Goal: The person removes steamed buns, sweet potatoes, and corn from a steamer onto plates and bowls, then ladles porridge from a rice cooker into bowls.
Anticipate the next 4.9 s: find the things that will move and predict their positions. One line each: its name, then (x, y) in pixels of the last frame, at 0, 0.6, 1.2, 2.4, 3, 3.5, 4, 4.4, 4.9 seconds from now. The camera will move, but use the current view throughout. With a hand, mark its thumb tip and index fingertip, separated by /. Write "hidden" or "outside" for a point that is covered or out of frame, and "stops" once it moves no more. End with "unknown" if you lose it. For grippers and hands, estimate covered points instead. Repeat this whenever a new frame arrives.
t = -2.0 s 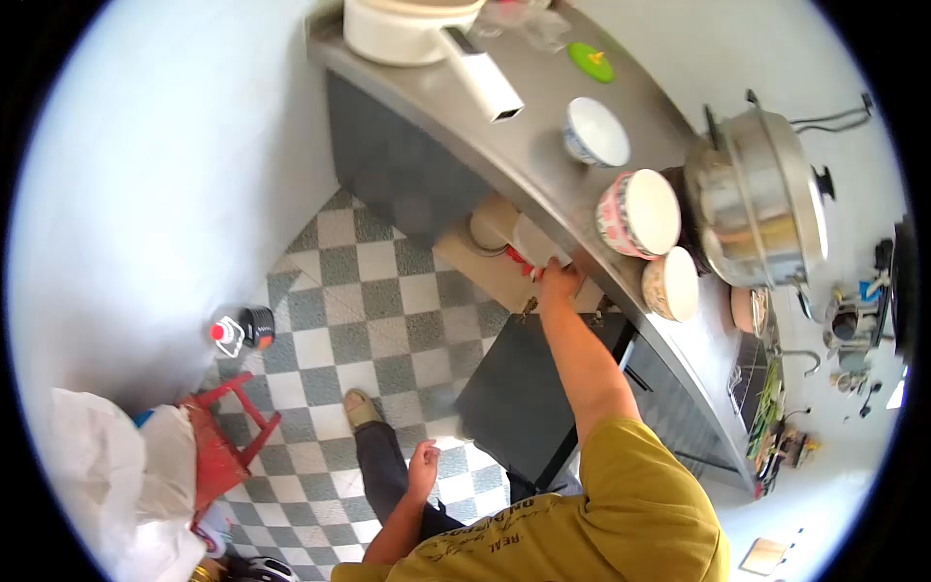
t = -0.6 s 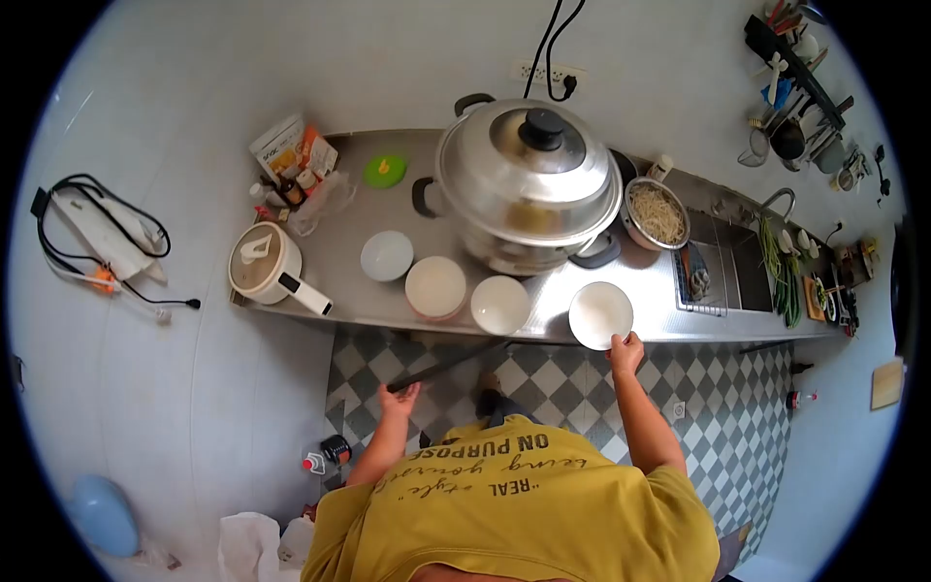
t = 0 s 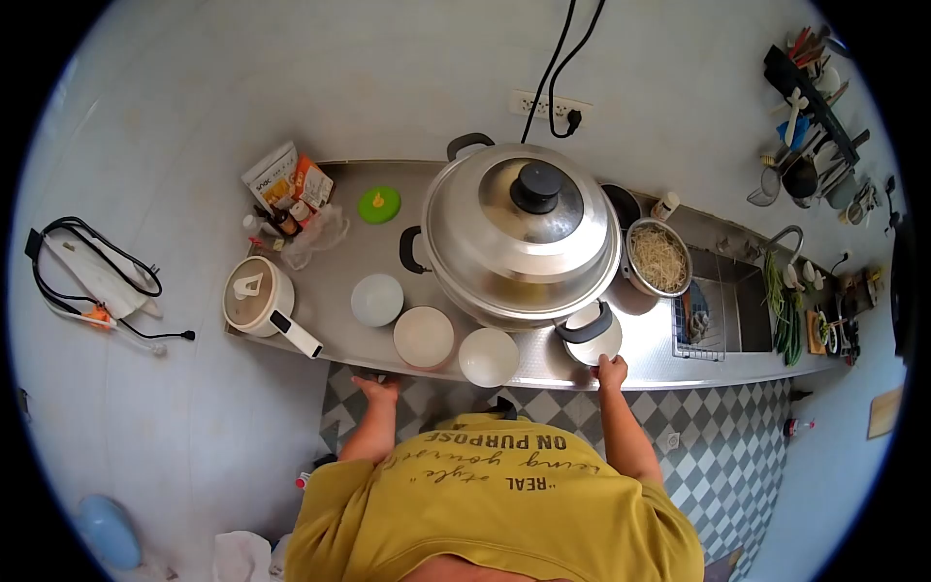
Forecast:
steel steamer lid: (524, 226) (519, 223) (721, 194) (705, 338) (698, 329) stops
pale blue bowl: (377, 300) (377, 300) (377, 300) (377, 300) (377, 300) (377, 300) (377, 300) (376, 300) (341, 284)
left hand: (351, 376)/(375, 363) (359, 366)/(380, 366) (366, 410)/(377, 412) (458, 435)/(464, 438) (432, 403)/(431, 401) (417, 353)/(418, 353) (412, 344)/(403, 336) (374, 315)/(385, 316) (351, 305)/(353, 312)
right hand: (602, 352)/(602, 362) (517, 193)/(526, 166) (767, 188)/(766, 185) (727, 328)/(735, 319) (715, 314)/(728, 308) (714, 335)/(719, 327) (561, 404)/(558, 393) (564, 415)/(561, 407) (584, 425)/(582, 417)

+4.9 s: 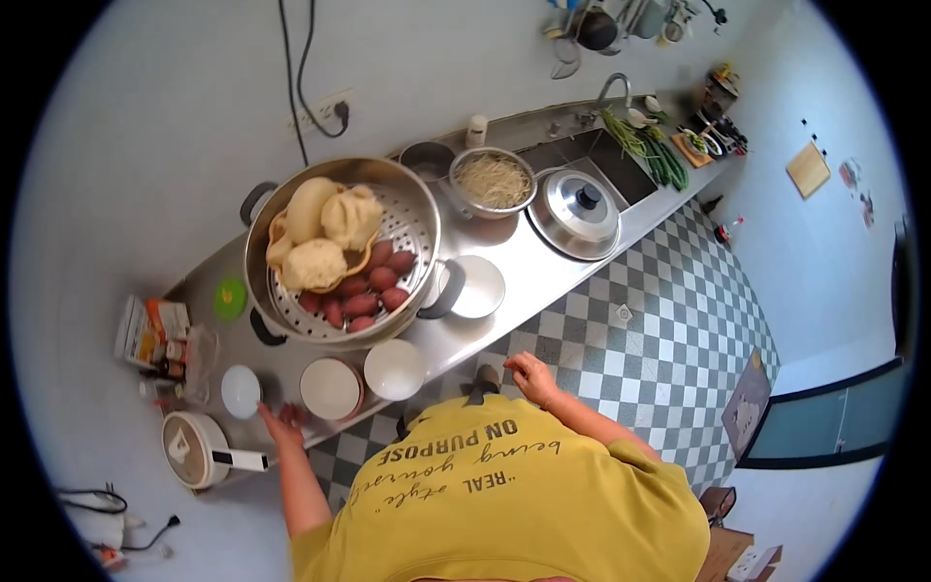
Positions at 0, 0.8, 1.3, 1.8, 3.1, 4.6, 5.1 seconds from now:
dark cabinet door: hidden hidden (390, 410) (390, 410) (437, 445) (428, 443) (428, 443)
pink floral bowl stack: (332, 388) (293, 365) stops
left hand: (260, 404)/(268, 407) (298, 393)/(297, 390) (407, 512)/(419, 510) (425, 561)/(419, 555) (458, 541)/(452, 541) (452, 536)/(444, 535) (458, 491)/(439, 480)
right hand: (517, 370)/(510, 365) (547, 389)/(542, 384) (536, 388)/(536, 389) (372, 450)/(367, 446) (433, 511)/(443, 501) (379, 360)/(379, 360) (404, 492)/(409, 493)

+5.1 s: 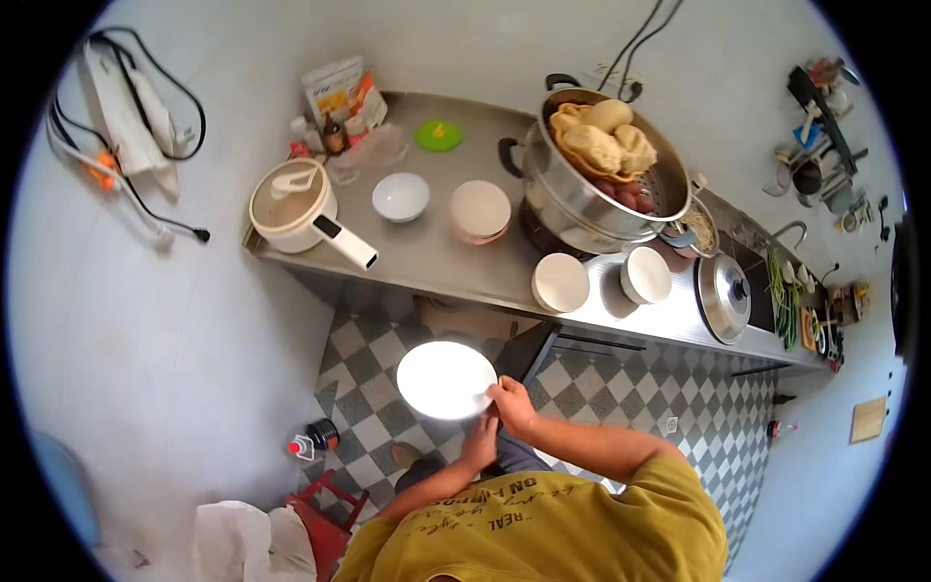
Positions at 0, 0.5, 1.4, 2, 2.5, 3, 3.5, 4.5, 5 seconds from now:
dark cabinet door: (524, 361) (491, 329) hidden hidden hidden hidden hidden hidden hidden
white plate with dark rim: (447, 380) (609, 379) (529, 252) (510, 215) (476, 165) (455, 163) (451, 163) (481, 151) (523, 192)
basket of steamed buns: (602, 140) (602, 140) (602, 140) (602, 139) (597, 142) (600, 137) (603, 134) (746, 185) (715, 314)
left hand: (502, 437)/(494, 415) (449, 365)/(447, 361) (522, 313)/(499, 279) (520, 265)/(493, 246) (468, 204)/(456, 190) (441, 200)/(434, 186) (432, 201)/(429, 186) (469, 192)/(461, 175) (526, 249)/(502, 222)
right hand: (490, 388)/(494, 392) (649, 392)/(659, 395) (718, 181)/(704, 174) (635, 176)/(625, 177) (623, 175)/(620, 180) (629, 162)/(626, 169) (632, 151)/(628, 153) (775, 222)/(768, 216) (725, 343)/(726, 337)

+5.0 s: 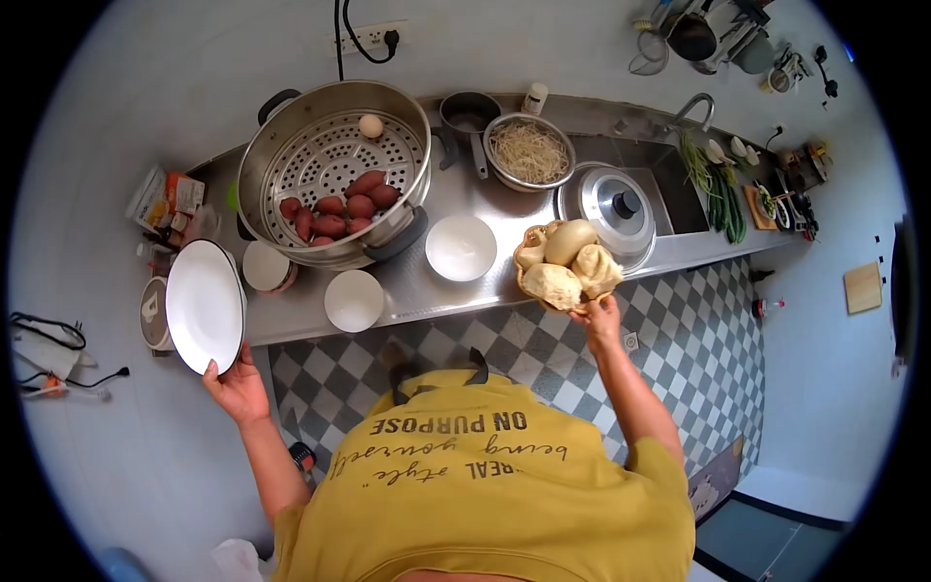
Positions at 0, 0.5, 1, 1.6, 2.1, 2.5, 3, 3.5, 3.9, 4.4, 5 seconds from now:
white plate with dark rim: (205, 307) (284, 362) (267, 343) (271, 331) (270, 326) (277, 324) (269, 320) (281, 318) (276, 318) (286, 318) (286, 321)
basket of steamed buns: (567, 265) (540, 247) (526, 245) stops
sweet potato: (289, 208) (289, 208) (289, 208) (286, 209) (257, 308) (298, 320) (290, 314) (312, 319) (314, 333) (323, 329) (323, 332)
sweet potato: (330, 205) (330, 205) (330, 205) (330, 205) (330, 205) (321, 217) (298, 185) (285, 334) (316, 311) (330, 308) (332, 310)
sweet potato: (329, 226) (329, 226) (329, 226) (329, 226) (329, 226) (329, 226) (329, 226) (329, 226) (324, 207) (322, 195) (275, 311)
left hand: (211, 363)/(207, 335) (283, 414)/(278, 389) (239, 379)/(249, 356) (243, 370)/(260, 351) (250, 368)/(264, 348) (260, 368)/(270, 346) (257, 365)/(264, 343) (269, 366)/(269, 340) (264, 366)/(267, 342) (273, 363)/(277, 340) (275, 368)/(278, 343)
right hand: (587, 298)/(592, 287) (560, 279)/(556, 279) (457, 223)/(450, 183) (281, 215)/(265, 194) (255, 311)/(227, 313) (286, 219)/(261, 216) (251, 200)/(240, 205) (198, 333)/(175, 335) (324, 201)/(305, 203) (316, 190)/(298, 195) (245, 195)/(231, 193)

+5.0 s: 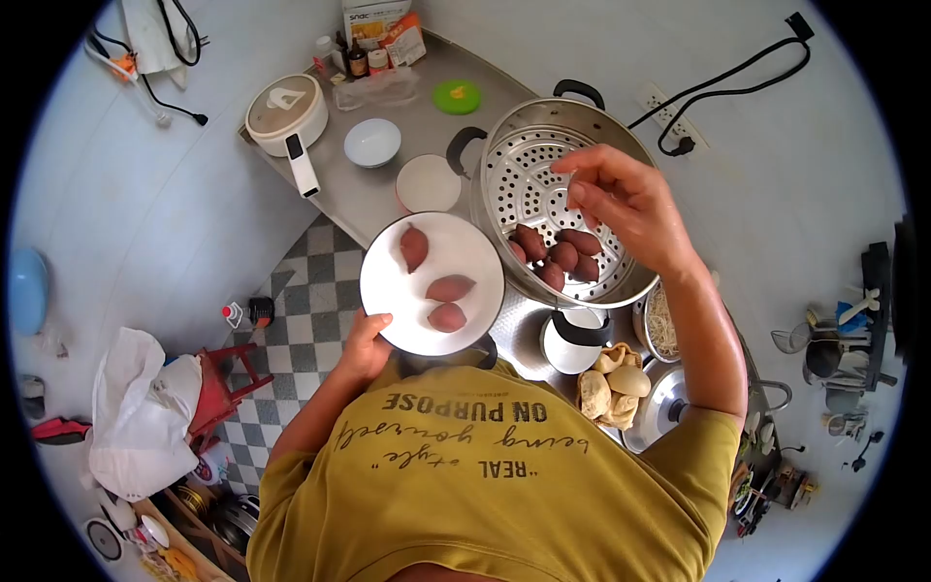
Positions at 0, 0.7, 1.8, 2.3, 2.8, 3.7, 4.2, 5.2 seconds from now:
white plate with dark rim: (432, 284) (431, 276) (430, 269) (421, 270) (423, 273) (424, 278) (409, 261) (405, 266)
sweet potato: (447, 317) (450, 309) (453, 301) (452, 297) (452, 300) (446, 308) (430, 292) (438, 284)
sweet potato: (449, 288) (450, 279) (441, 272) (431, 273) (428, 278) (440, 280) (423, 264) (407, 266)
sweet potato: (415, 247) (415, 239) (403, 238) (392, 241) (395, 245) (396, 248) (378, 233) (377, 248)
sweet potato: (529, 242) (532, 230) (434, 228) (421, 229) (424, 233) (424, 238) (405, 223) (397, 230)
sweet potato: (585, 268) (585, 268) (585, 268) (585, 268) (588, 269) (471, 288) (454, 272) (440, 266)
left hand: (387, 315)/(400, 287) (390, 311)/(400, 280) (401, 316)/(405, 278) (406, 316)/(403, 282) (409, 316)/(404, 283) (391, 319)/(393, 290) (379, 304)/(386, 276) (411, 304)/(404, 278)
right hand: (581, 213)/(565, 185) (552, 241)/(529, 216) (613, 232)/(609, 220) (599, 238)/(602, 235) (598, 277)/(600, 265) (502, 277)/(497, 252) (617, 229)/(603, 226) (593, 236)/(587, 227)

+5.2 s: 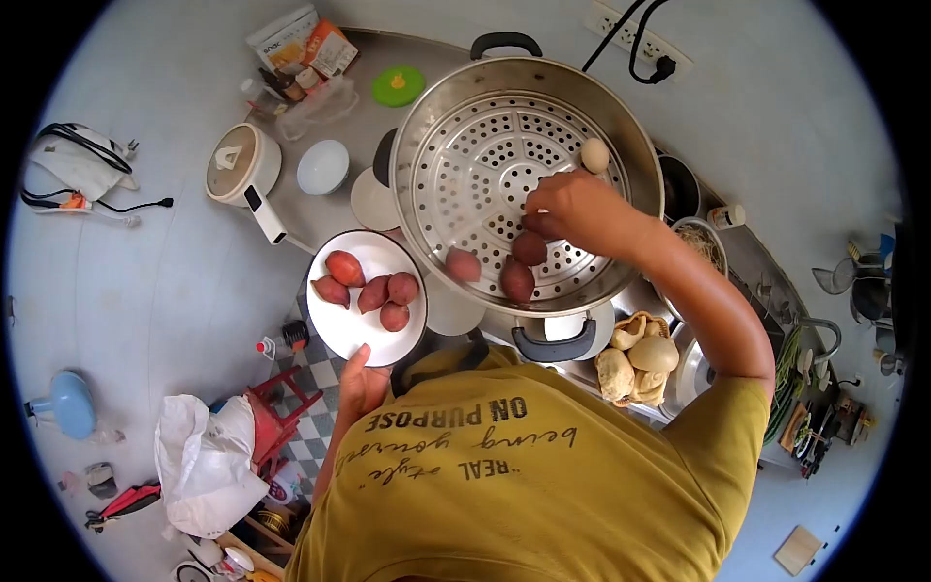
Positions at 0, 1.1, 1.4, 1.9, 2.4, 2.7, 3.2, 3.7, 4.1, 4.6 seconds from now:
pink floral bowl stack: (377, 199) (377, 199) (377, 199) (383, 183) stops
white plate with dark rim: (367, 298) (302, 288) (306, 277) (316, 252) (337, 241) (343, 239) stops
sweet potato: (394, 316) (315, 312) (320, 294) (330, 266) (351, 255) (358, 251) stops
sweet potato: (374, 294) (305, 288) (310, 274) (320, 248) (344, 237) (348, 234) stops
sweet potato: (332, 291) (277, 266) (283, 262) (293, 242) (316, 228) (320, 229) (328, 233) stops
sweet potato: (345, 268) (305, 258) (302, 252) (311, 230) (335, 218) (337, 217) stops
sweet potato: (403, 288) (342, 298) (337, 277) (345, 249) (367, 239) (371, 235) stops
sweet potato: (463, 265) (296, 304) (303, 293) (313, 267) (333, 254) (340, 255) stops
perforated steel steamer tier: (527, 186) (527, 186) (527, 186) (527, 186) (527, 186) (527, 186) (527, 186) (533, 185) (538, 139) (520, 99)
left hand: (368, 346)/(365, 314) (286, 318)/(304, 299) (297, 305)/(307, 288) (310, 279)/(321, 266) (325, 263)/(337, 256) (339, 261)/(346, 256) (336, 173)/(345, 189) (496, 33)/(504, 38) outside outside/(339, 4)
right hand: (549, 226)/(539, 216) (347, 314)/(341, 292) (387, 256)/(387, 253) (392, 205)/(395, 200) (320, 320)/(318, 300) (426, 361)/(421, 339) (560, 366)/(544, 345) (557, 355)/(552, 345) (660, 317)/(646, 310) (748, 191)/(722, 190)

